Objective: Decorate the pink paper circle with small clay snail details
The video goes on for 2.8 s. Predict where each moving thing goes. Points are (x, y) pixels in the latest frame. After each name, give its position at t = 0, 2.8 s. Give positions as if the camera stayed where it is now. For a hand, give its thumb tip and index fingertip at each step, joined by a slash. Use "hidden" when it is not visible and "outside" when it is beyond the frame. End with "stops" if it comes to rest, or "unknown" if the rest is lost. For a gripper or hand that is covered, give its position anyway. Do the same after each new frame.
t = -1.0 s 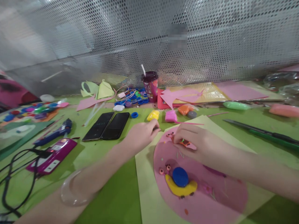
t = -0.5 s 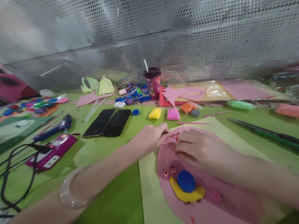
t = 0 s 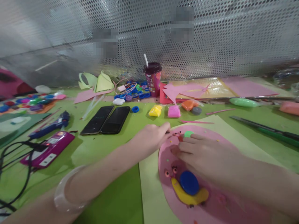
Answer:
left hand: (172, 134)/(168, 134) (157, 131)/(156, 134)
right hand: (187, 162)/(187, 164) (177, 148)/(176, 156)

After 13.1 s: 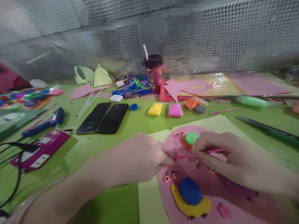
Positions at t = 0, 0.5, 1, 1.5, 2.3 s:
right hand: (193, 151)/(202, 163) (194, 151)/(203, 160) (194, 149)/(201, 158) (192, 151)/(197, 160) (195, 155)/(195, 161)

